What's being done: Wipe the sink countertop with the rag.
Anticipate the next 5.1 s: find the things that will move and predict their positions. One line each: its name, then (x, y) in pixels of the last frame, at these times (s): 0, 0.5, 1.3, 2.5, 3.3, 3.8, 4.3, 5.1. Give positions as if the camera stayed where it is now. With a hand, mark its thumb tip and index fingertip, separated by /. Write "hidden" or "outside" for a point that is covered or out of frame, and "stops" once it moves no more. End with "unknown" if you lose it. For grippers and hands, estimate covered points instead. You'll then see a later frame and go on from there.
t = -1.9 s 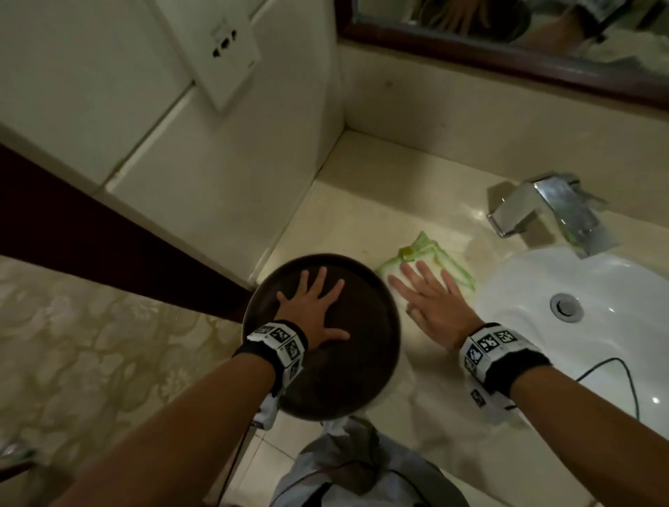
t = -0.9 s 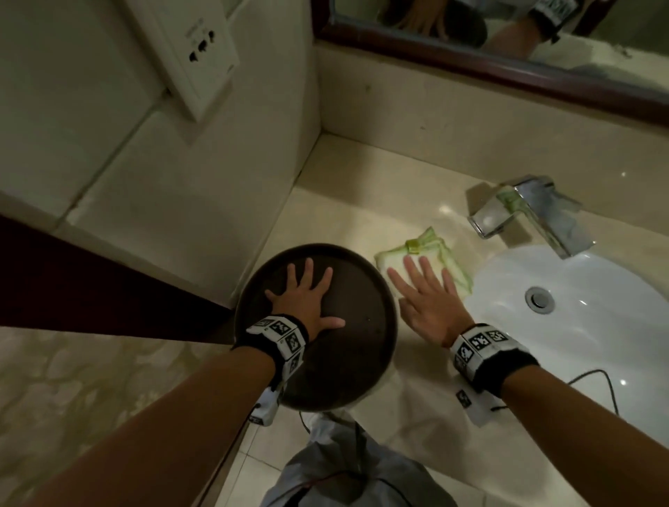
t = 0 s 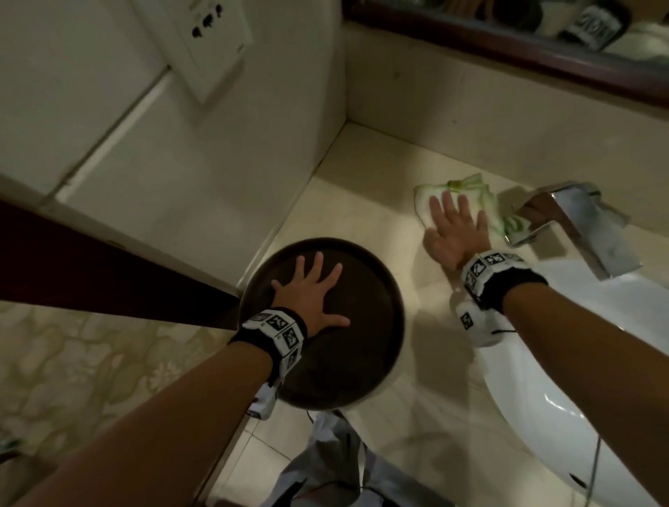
white rag with green trim: (458, 205) (421, 235) (404, 219) (376, 213) (395, 170) (362, 203) (333, 199) (367, 148)
right hand: (431, 230)/(433, 199) (407, 270)/(394, 242) (386, 258)/(376, 229) (376, 247)/(352, 230) (374, 200)/(365, 177) (358, 232)/(340, 222) (327, 229)/(309, 221) (359, 174)/(347, 155)

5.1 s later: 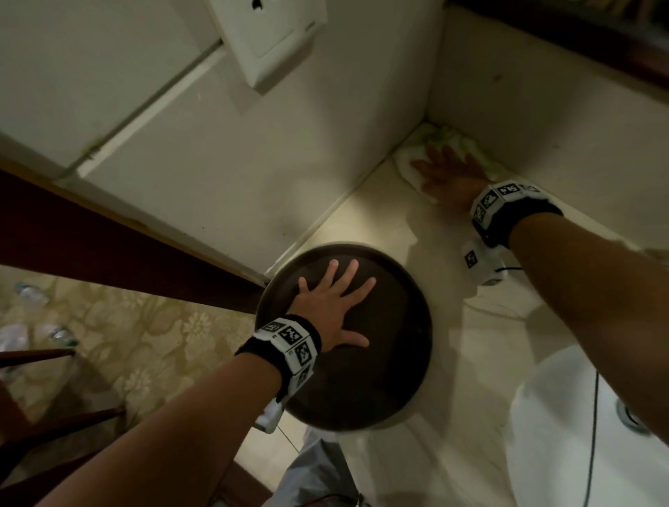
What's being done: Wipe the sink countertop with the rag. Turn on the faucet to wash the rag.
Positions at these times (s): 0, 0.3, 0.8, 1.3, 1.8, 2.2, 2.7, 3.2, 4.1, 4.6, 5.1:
round dark brown tray: (344, 337) (342, 337) (339, 335) (356, 306) (403, 249) (436, 212) stops
white rag with green trim: (439, 157) (483, 183) (476, 272) (497, 355) (499, 363) (495, 361) (498, 361) (478, 363) (577, 415) outside outside
left hand: (367, 342)/(374, 279) (368, 342)/(375, 280) (369, 344)/(374, 280) (381, 325)/(405, 262) (431, 263)/(444, 209) (462, 228)/(476, 182) (470, 262)/(472, 247) (459, 340)/(468, 320) (580, 358)/(576, 340) outside outside
right hand: (422, 184)/(414, 160) (455, 208)/(450, 183) (447, 301)/(441, 267) (448, 385)/(455, 348) (448, 390)/(457, 352) (446, 390)/(454, 351) (449, 394)/(454, 352) (523, 383)/(515, 353) outside outside unknown

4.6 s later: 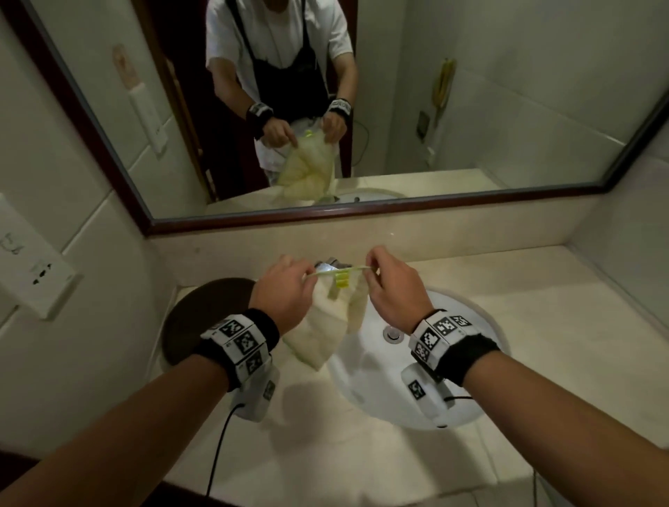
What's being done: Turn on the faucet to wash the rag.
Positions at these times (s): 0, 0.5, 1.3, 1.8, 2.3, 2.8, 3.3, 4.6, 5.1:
white rag with green trim: (328, 314) (394, 290) (411, 298) (385, 328) (380, 324) (375, 322) (368, 329) (361, 317) (367, 315)
left hand: (315, 273)/(313, 275) (380, 302)/(369, 300) (397, 292)/(390, 290) (378, 324)/(366, 333) (372, 321)/(362, 325) (371, 308)/(365, 312) (371, 315)/(354, 309) (379, 329)/(360, 310) (374, 317)/(371, 309)
right hand: (366, 269)/(369, 269) (388, 239)/(389, 240) (410, 238)/(407, 240) (352, 262)/(360, 277) (354, 259)/(357, 263) (364, 298)/(368, 311) (360, 294)/(359, 296) (355, 302)/(353, 305) (360, 298)/(358, 307)

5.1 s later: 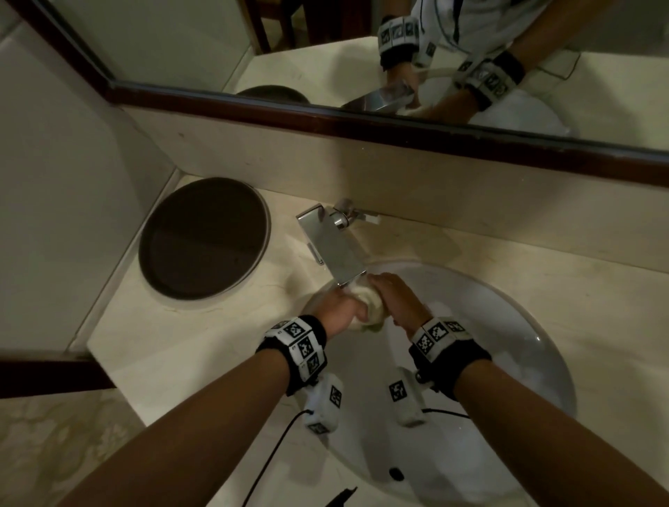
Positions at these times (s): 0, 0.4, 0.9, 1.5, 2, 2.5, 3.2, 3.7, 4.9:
white rag with green trim: (367, 303) (360, 307) (366, 304) (353, 305) (361, 312) (366, 313) (368, 320) (374, 316) (363, 309)
left hand: (368, 317)/(371, 302) (368, 327)/(366, 296) (367, 318)/(371, 296) (363, 316)/(356, 294) (373, 330)/(369, 324) (382, 321)/(360, 314) (383, 310)/(367, 321) (374, 343)/(342, 288) (374, 335)/(378, 315)
right hand: (370, 274)/(370, 279) (369, 284)/(364, 291) (380, 277)/(368, 301) (360, 288)/(359, 293) (354, 292)/(359, 299) (378, 284)/(376, 290) (386, 288)/(381, 303) (377, 269)/(372, 289) (366, 290)/(357, 289)

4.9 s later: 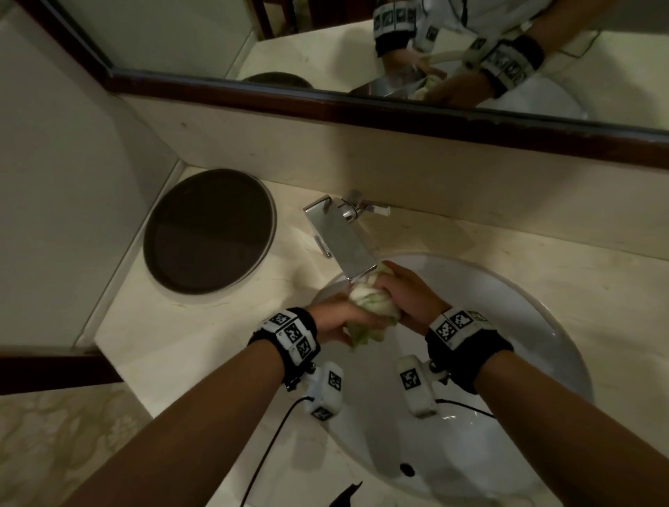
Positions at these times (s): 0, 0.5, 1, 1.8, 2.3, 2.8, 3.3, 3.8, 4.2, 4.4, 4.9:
white rag with green trim: (372, 303) (385, 296) (378, 309) (378, 297) (387, 311) (383, 288) (395, 307) (377, 306) (363, 305) (376, 301) (388, 304)
left hand: (385, 330)/(388, 309) (371, 302)/(379, 285) (359, 310)/(370, 289) (391, 316)/(390, 304) (396, 289)/(396, 302) (392, 314)/(392, 296) (385, 294)/(394, 270) (378, 304)/(378, 293) (384, 334)/(378, 318) (380, 324)/(370, 298) (368, 299)/(386, 273)
right hand: (375, 284)/(366, 283) (396, 264)/(385, 280) (365, 287)/(369, 285) (383, 269)/(387, 291) (397, 297)/(388, 306) (385, 285)/(378, 282) (385, 272)/(375, 290) (377, 279)/(378, 292) (364, 283)/(377, 293) (382, 277)/(380, 287) (401, 277)/(381, 306)

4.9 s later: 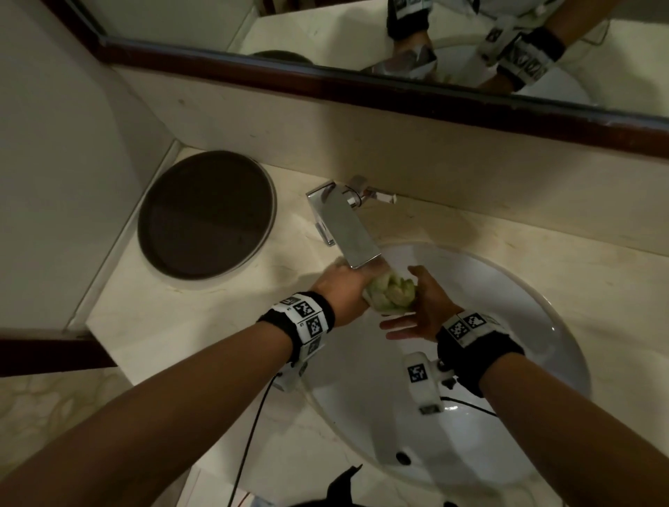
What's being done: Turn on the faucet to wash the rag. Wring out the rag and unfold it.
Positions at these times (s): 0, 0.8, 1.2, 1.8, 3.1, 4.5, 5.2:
white rag with green trim: (390, 294) (376, 294) (369, 294) (378, 282) (419, 370) (388, 356) (440, 384)
left hand: (370, 289)/(389, 262) (384, 292)/(383, 293) (384, 318)/(385, 299) (383, 302)/(385, 277) (408, 350)/(438, 323) (375, 399)/(392, 380) (387, 341)/(402, 335)
right hand: (403, 267)/(382, 296) (381, 270)/(384, 284) (364, 273)/(375, 288) (364, 256)/(401, 191) (437, 317)/(393, 344) (405, 315)/(401, 314) (472, 338)/(403, 336)

